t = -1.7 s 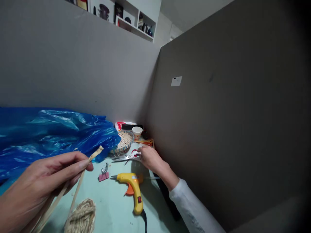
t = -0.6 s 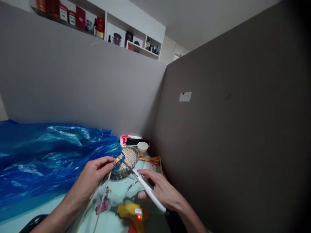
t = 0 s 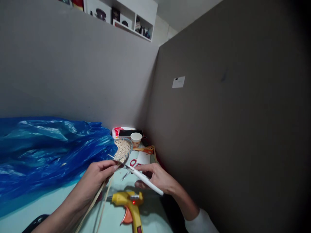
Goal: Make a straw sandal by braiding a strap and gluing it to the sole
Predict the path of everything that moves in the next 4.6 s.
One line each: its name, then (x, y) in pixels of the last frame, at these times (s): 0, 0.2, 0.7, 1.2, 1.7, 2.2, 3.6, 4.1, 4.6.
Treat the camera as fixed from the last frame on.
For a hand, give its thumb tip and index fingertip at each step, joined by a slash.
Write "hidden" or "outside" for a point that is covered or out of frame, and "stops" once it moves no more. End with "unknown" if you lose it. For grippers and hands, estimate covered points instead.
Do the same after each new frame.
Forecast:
knotted straw strands: (104, 188) (108, 192) (76, 170) (67, 170) (70, 169) (66, 170) (67, 172) (29, 207) hidden
left hand: (124, 165)/(124, 168) (126, 176)/(125, 175) (87, 155)/(87, 146) (77, 153)/(77, 143) (80, 151)/(75, 143) (79, 148)/(81, 145) (77, 148)/(80, 140) (38, 168)/(64, 159) unknown
right hand: (134, 188)/(131, 179) (138, 194)/(132, 181) (148, 181)/(145, 173) (147, 169)/(143, 164) (110, 174)/(109, 172) (115, 175)/(114, 172) (120, 172)/(113, 174) unknown

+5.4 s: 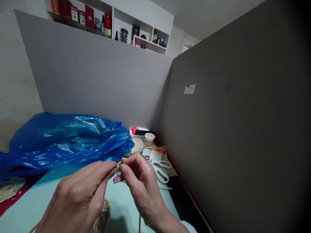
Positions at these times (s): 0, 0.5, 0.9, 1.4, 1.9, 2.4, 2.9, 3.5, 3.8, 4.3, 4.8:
knotted straw strands: (117, 170) (120, 164) (120, 168) (99, 189) (92, 193) (92, 197) (101, 197) (97, 193) (98, 192) (103, 188) (101, 193)
right hand: (119, 165)/(122, 173) (126, 157)/(129, 165) (124, 158)/(126, 163) (94, 194)/(103, 182) (104, 187)/(101, 197) (94, 192)/(95, 189) (102, 181)/(108, 186) (85, 203)/(100, 204) (93, 189)/(95, 209) (104, 181)/(96, 192) (100, 184)/(97, 200)

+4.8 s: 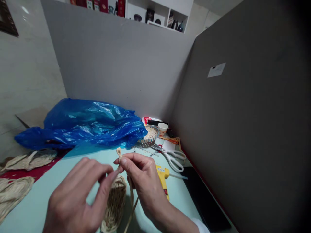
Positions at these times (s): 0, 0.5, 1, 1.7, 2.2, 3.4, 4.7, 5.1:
knotted straw strands: (121, 166) (118, 171) (113, 163) (122, 186) (116, 167) (119, 166) (118, 183) (123, 175)
left hand: (118, 173)/(119, 178) (123, 161)/(119, 166) (117, 160)/(113, 161) (124, 166)/(122, 174) (120, 160)/(118, 166) (116, 164)/(114, 167) (129, 171)/(129, 173) (128, 172)/(119, 191)
right hand: (120, 158)/(118, 171) (119, 164)/(120, 164) (112, 184)/(110, 195) (123, 158)/(120, 168) (112, 166)/(115, 172) (117, 158)/(119, 174) (119, 160)/(118, 163) (129, 155)/(130, 160)

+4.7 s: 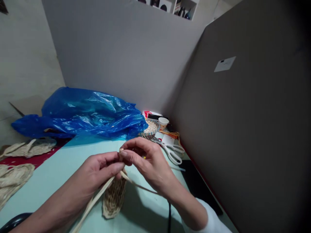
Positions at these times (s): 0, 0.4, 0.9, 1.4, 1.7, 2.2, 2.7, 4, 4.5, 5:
knotted straw strands: (121, 172) (122, 167) (118, 160) (136, 132) (139, 123) (147, 125) stops
blue plastic bag: (86, 115) (86, 115) (86, 115) (86, 115) (86, 115) (98, 121) (95, 118) (98, 117) (97, 116) (94, 113)
left hand: (132, 161)/(131, 164) (131, 163)/(121, 180) unknown
right hand: (122, 151)/(121, 153) (131, 146)/(132, 151) (124, 142)/(128, 152) (139, 122)/(140, 127) (150, 105)/(151, 107) (142, 102)/(144, 99) (104, 127)/(105, 123) (103, 127)/(104, 123) (108, 117)/(109, 113) unknown

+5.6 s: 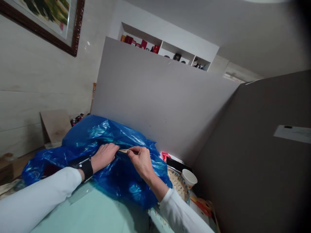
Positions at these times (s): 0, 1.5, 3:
wide straw strip: (124, 151) hidden outside

